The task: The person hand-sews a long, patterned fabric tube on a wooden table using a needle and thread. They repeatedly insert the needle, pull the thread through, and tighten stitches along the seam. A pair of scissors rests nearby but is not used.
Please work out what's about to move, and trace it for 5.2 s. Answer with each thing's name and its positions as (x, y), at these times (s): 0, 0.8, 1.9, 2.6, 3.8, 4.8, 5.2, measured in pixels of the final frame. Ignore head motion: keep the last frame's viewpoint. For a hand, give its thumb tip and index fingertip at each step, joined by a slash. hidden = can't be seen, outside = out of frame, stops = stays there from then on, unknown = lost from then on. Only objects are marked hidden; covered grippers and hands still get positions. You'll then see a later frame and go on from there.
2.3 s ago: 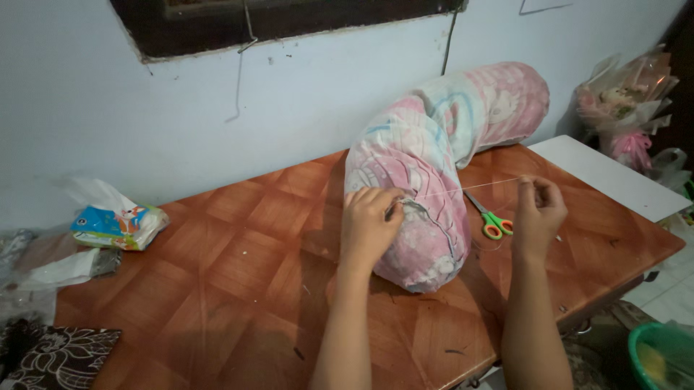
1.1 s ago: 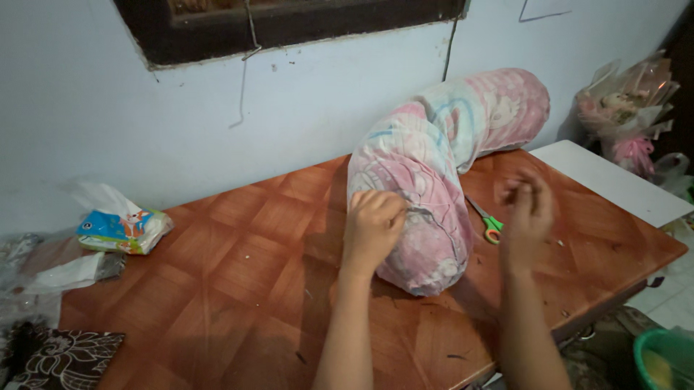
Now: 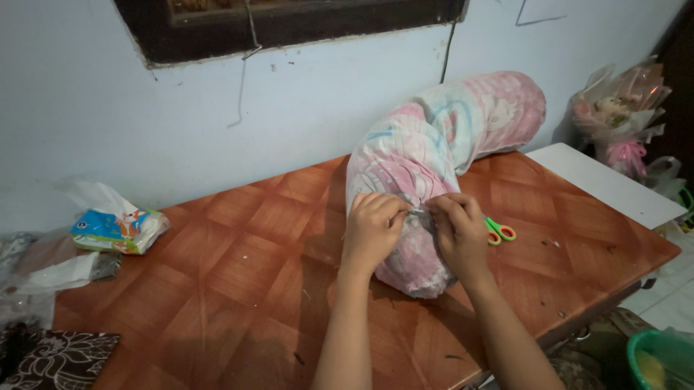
right hand: (440, 210)/(432, 203) (436, 210)/(426, 203) (435, 215)/(424, 208) (431, 218)/(419, 213) (424, 217)/(420, 214) (426, 218)/(425, 201) (420, 224)/(423, 204)

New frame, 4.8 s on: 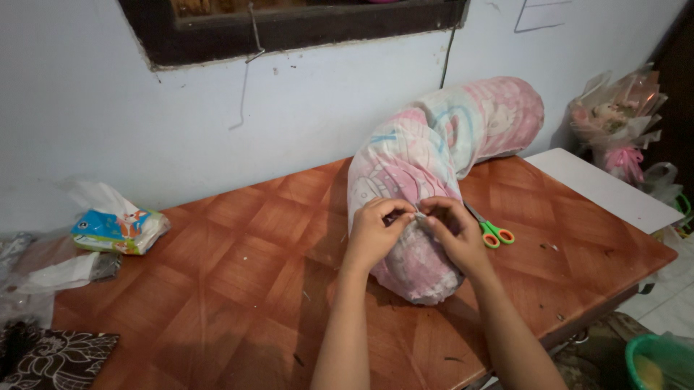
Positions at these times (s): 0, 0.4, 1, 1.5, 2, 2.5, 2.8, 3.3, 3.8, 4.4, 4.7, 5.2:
sewing needle with white thread: (420, 213) (418, 213) (420, 214) (421, 214) (417, 214) (424, 214) (446, 204) (492, 209) (438, 215) (436, 215) (459, 205) (488, 193)
right hand: (427, 221)/(427, 204) (421, 226)/(425, 206) (426, 221)/(433, 209) (428, 221)/(436, 210) (421, 223)/(425, 211) (427, 222)/(427, 217) (471, 207)/(469, 204) (520, 195)/(520, 192) (443, 219)/(445, 211) (440, 218)/(443, 213) (463, 208)/(467, 205) (489, 198)/(490, 199)

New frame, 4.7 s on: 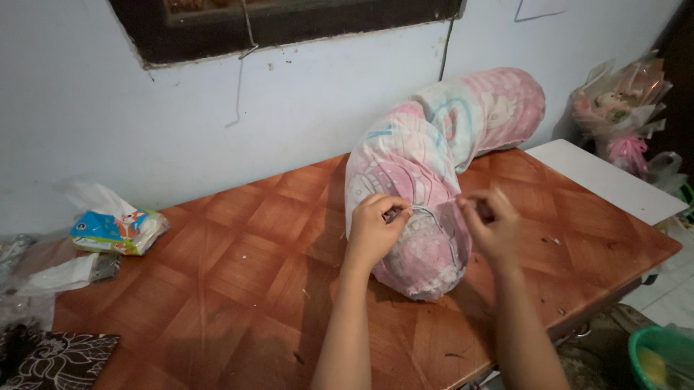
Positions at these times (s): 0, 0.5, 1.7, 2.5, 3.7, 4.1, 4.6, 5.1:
sewing needle with white thread: (458, 199) (487, 186) (439, 208) (442, 207) (489, 190) (432, 213) (472, 201) (520, 193)
right hand: (462, 202)/(466, 200) (489, 191)/(490, 193) (450, 215)/(447, 208) (450, 212)/(447, 204) (492, 191)/(490, 184) (438, 221)/(437, 213) (482, 205)/(479, 203) (526, 196)/(524, 195)

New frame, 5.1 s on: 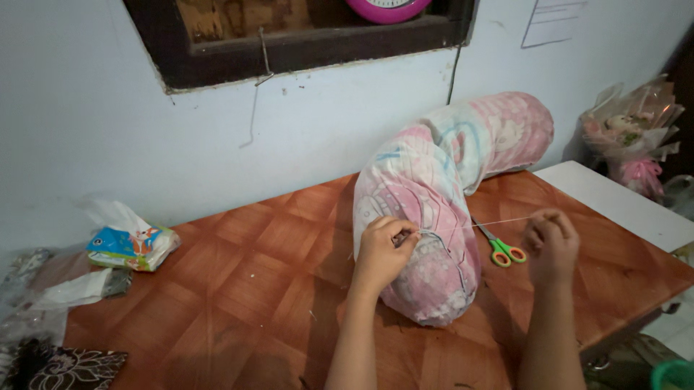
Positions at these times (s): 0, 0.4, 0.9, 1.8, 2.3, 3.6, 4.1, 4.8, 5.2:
sewing needle with white thread: (531, 218) (548, 213) (554, 213) (559, 212) (550, 212) (437, 232) (431, 238) (427, 241) (426, 241)
right hand: (538, 221)/(536, 220) (553, 220)/(553, 216) (559, 213)/(564, 219) (563, 211)/(568, 220) (554, 212)/(556, 217) (444, 236)/(447, 231) (432, 246)/(439, 242) stops

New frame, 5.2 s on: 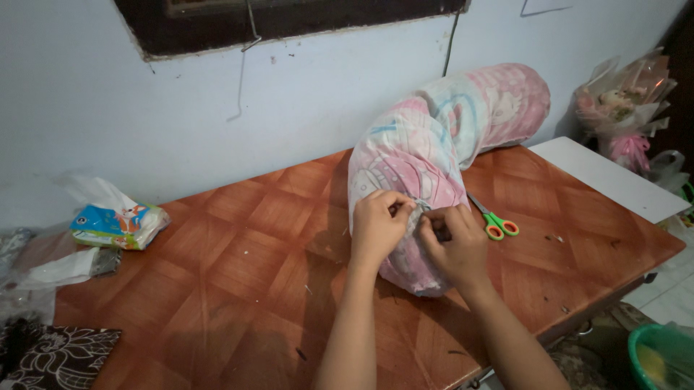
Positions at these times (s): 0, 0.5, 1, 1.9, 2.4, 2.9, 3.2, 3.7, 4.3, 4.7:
right hand: (423, 219)/(430, 219) (423, 218)/(431, 218) (424, 220)/(431, 219) (418, 220)/(425, 216) (414, 217)/(421, 212) (417, 223)/(423, 218) (412, 222)/(421, 216) (414, 220)/(426, 208) stops

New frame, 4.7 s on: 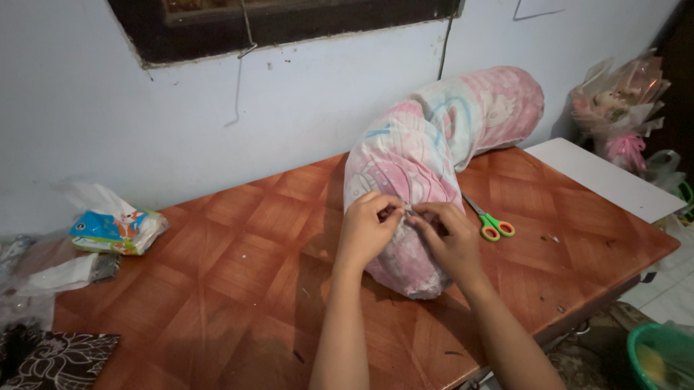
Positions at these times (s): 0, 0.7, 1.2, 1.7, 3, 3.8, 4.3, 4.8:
sewing needle with white thread: (408, 211) (408, 214) (408, 213) (410, 215) (407, 198) (458, 174) (471, 177) (487, 168)
right hand: (410, 221)/(418, 208) (412, 220)/(422, 212) (410, 222)/(419, 211) (411, 222)/(420, 214) (412, 201)/(410, 200) (462, 176)/(466, 177) (483, 168)/(475, 173) (497, 166)/(494, 165)

